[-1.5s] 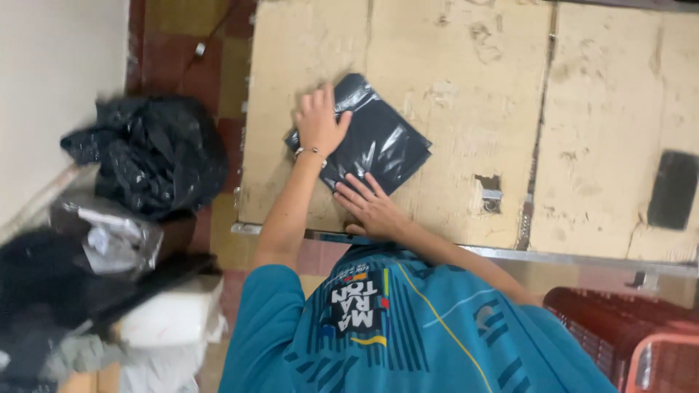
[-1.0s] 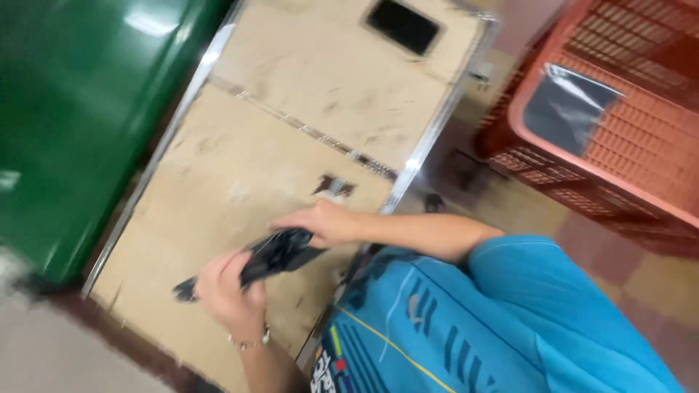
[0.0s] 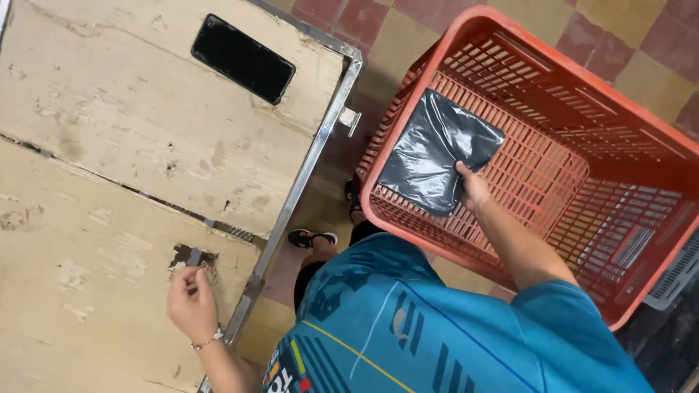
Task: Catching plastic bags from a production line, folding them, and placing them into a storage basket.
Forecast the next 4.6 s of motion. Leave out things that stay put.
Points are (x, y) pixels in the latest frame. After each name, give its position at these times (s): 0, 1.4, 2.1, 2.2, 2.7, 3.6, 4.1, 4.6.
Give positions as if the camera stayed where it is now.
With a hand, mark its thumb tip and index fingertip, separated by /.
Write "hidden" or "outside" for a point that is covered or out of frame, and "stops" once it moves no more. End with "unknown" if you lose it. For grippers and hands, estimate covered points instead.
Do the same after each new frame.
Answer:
black plastic bag: hidden outside outside outside outside (51, 349) (40, 359) (65, 337)
black plastic bag: hidden outside (15, 172) stops
left hand: (197, 271)/(198, 270) outside outside outside outside outside (103, 351)/(61, 350) (25, 392)/(47, 350)
right hand: (458, 161)/(457, 159) outside (104, 359)/(60, 341) outside/(82, 385) (74, 303)/(71, 297) (162, 283)/(156, 266) (25, 277)/outside (5, 283)/outside

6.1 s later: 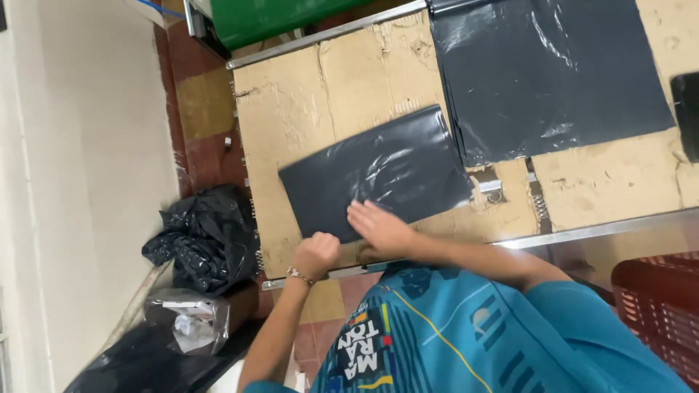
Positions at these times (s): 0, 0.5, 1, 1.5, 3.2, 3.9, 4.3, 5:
black plastic bag: (377, 175) (393, 182) (355, 190) stops
black plastic bag: (549, 74) (549, 74) (556, 69) (564, 41) outside (513, 77) (524, 68) (544, 123)
left hand: (343, 249)/(337, 247) (335, 178)/(343, 186) (358, 173)/(343, 161) (498, 171)/(496, 131) (503, 313)/(501, 306) (425, 73)/(411, 78) (454, 75)/(427, 64) (408, 85)/(428, 101)
right hand: (363, 250)/(350, 214) (426, 211)/(422, 212) (577, 114)/(590, 97) (604, 84)/(645, 70) outside (579, 10)/(590, 10) (574, 12)/outside (632, 147)/(639, 145)

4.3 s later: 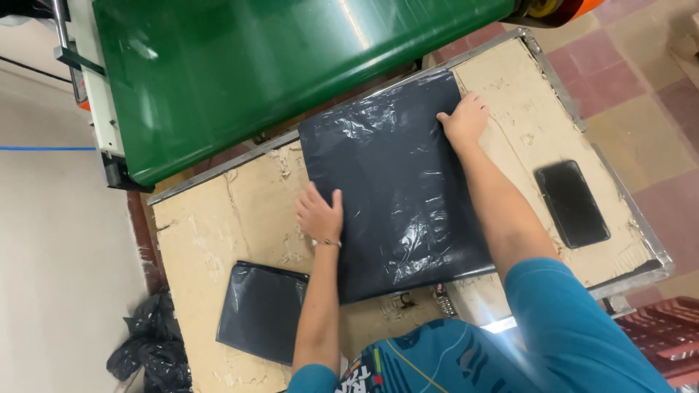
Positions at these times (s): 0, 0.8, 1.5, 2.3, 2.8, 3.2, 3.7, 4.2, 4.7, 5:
black plastic bag: (395, 186) (412, 237) (420, 236) (438, 250) (433, 248) (445, 260) (464, 238) (476, 297) (283, 298) (282, 301)
left hand: (341, 193)/(315, 187) (311, 198)/(336, 204) (378, 300)/(376, 299) (418, 342)/(397, 318) (396, 330)/(392, 329) (439, 276)/(432, 276) (416, 226)/(404, 226) (400, 339)/(397, 332) (233, 303)/(222, 304) (240, 305)/(214, 299)
right hand: (440, 116)/(466, 104) (499, 250)/(501, 251) (414, 293)/(407, 275) (424, 317)/(409, 294) (427, 342)/(418, 304) (452, 326)/(448, 313) (491, 283)/(489, 282) (501, 283)/(494, 277) (306, 319)/(305, 313) (302, 339)/(297, 316)

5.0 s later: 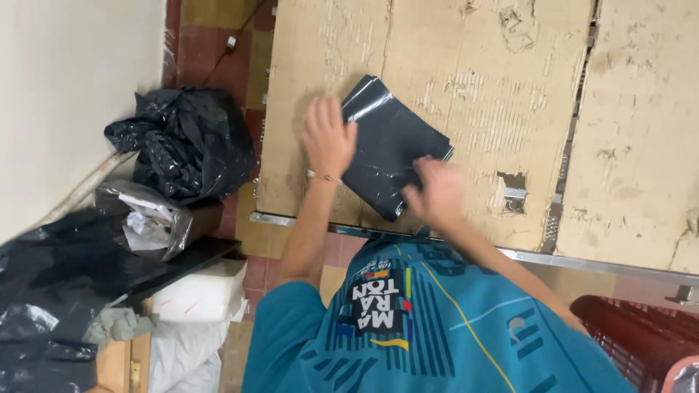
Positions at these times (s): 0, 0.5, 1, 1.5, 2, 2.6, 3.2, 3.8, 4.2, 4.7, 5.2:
black plastic bag: (388, 145) (384, 148) (444, 198) outside outside hidden hidden hidden hidden hidden hidden
black plastic bag: hidden hidden hidden hidden hidden outside outside (416, 112) (399, 135) (372, 153) (365, 161)
black plastic bag: hidden hidden hidden hidden hidden hidden outside (588, 133) stops
left hand: (354, 124)/(336, 99) (366, 109)/(341, 89) (491, 206)/(482, 196) (537, 211)/(540, 210) (477, 164)/(476, 163) outside/(415, 2) (375, 8)/(373, 24) (369, 230)/(370, 237) (436, 231)/(420, 195) (348, 216)/(349, 194) (343, 238)/(321, 197)
right hand: (406, 188)/(415, 164) (369, 221)/(364, 186) (522, 234)/(523, 212) outside outside (615, 32)/(598, 27) (613, 28)/(600, 42) (458, 176)/(476, 152) (443, 187)/(449, 175) (441, 184)/(448, 184) (447, 177)/(465, 147)

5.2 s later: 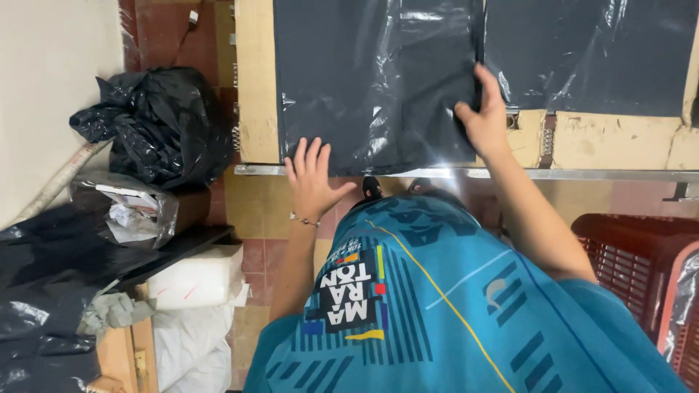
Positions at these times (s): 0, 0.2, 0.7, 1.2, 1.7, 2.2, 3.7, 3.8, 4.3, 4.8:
black plastic bag: (377, 87) (386, 71) (460, 107) outside (377, 1) outside (389, 46) (387, 57) (390, 84) (371, 77)
black plastic bag: (588, 57) (588, 57) (588, 57) (588, 57) (588, 57) (588, 57) (588, 57) (588, 57) (588, 57) (575, 34)
left hand: (358, 183)/(329, 146) (316, 173)/(315, 147) (205, 304)/(221, 288) outside outside outside (329, 127)/(330, 118) (332, 137)/(327, 136) (316, 82)/(314, 83) (400, 61)/(397, 42)
right hand: (458, 105)/(475, 68) (468, 66)/(468, 38) (615, 231)/(588, 209) outside outside outside (362, 138)/(350, 92) (356, 141)/(348, 106) (420, 109)/(412, 123) (641, 93)/(656, 91)

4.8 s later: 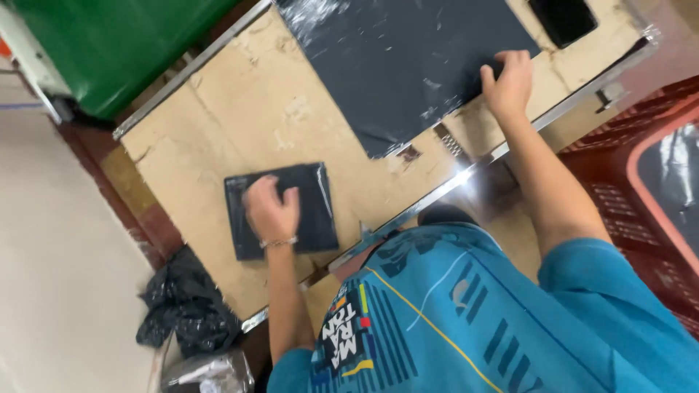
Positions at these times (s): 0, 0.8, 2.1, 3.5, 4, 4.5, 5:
black plastic bag: (404, 63) (381, 25) (387, 93) (407, 112) (420, 114) (439, 108) (446, 108)
left hand: (288, 188)/(275, 180) (386, 134)/(378, 124) (307, 80)/(305, 87) (345, 129)/(316, 114) (415, 188)/(402, 187) (402, 68)/(400, 84) (408, 69)/(391, 75)
right hand: (487, 67)/(497, 58) outside outside (512, 103)/(501, 101) (422, 175)/(414, 153) (485, 126)/(478, 132) (484, 127)/(475, 134)

